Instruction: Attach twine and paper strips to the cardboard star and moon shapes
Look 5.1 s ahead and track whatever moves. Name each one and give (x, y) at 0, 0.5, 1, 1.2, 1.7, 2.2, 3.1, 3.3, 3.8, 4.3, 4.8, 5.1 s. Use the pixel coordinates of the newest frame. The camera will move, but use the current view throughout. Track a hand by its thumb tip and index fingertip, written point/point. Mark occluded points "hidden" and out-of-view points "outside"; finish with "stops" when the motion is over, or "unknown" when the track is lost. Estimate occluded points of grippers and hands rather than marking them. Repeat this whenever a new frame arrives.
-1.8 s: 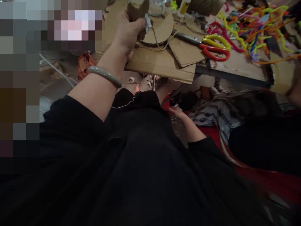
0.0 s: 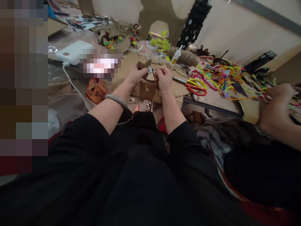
cardboard star with twine and white paper strip: (145, 66) (145, 65) (148, 67) (148, 67) (149, 67) (152, 69) (151, 69) (151, 69) (149, 67) (148, 70) stops
left hand: (150, 70)/(148, 70) (150, 70)/(148, 69) (150, 73)/(152, 70) (150, 73)/(152, 70) (151, 71)/(153, 68) (152, 74)/(157, 70) (152, 73)/(156, 71) (152, 72)/(155, 71) (150, 72)/(150, 72) (151, 68)/(148, 69) (148, 71)/(147, 70) (149, 70)/(147, 71)
right hand: (157, 64)/(155, 71) (152, 64)/(152, 70) (151, 64)/(151, 71) (151, 64)/(151, 71) (151, 65)/(150, 69) (154, 68)/(151, 71) (154, 68)/(155, 73) (153, 68)/(154, 72) (156, 65)/(154, 67) (152, 67)/(152, 66) stops

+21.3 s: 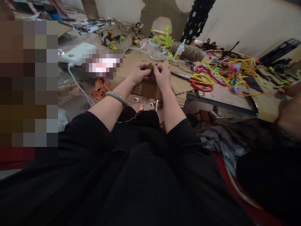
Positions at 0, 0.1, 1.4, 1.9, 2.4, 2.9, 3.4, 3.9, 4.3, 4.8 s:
left hand: (152, 72)/(155, 70) (152, 72)/(155, 70) (152, 73)/(154, 70) (152, 72)/(154, 69) (152, 72)/(154, 69) (151, 71)/(154, 68) (151, 72)/(154, 69) (153, 72)/(155, 70) (152, 70)/(153, 68) (150, 64)/(150, 62)

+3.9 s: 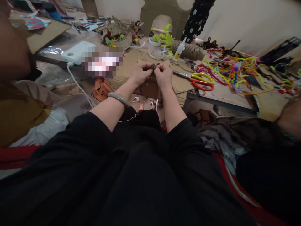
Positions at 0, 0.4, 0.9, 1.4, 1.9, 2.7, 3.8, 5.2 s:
cardboard star with twine and white paper strip: (153, 67) (152, 64) (149, 62) (144, 53) (140, 53) (143, 53) stops
left hand: (153, 72)/(156, 69) (152, 69)/(154, 67) (150, 63)/(150, 61) (146, 54)/(144, 52) (142, 55)/(139, 52) (143, 57)/(142, 53) (143, 59)/(143, 54) (142, 58)/(142, 55)
right hand: (155, 64)/(154, 70) (155, 62)/(153, 67) (151, 61)/(151, 65) (148, 57)/(147, 57) (143, 53)/(141, 56) (145, 55)/(144, 58) (145, 56)/(146, 58) (148, 55)/(146, 58)

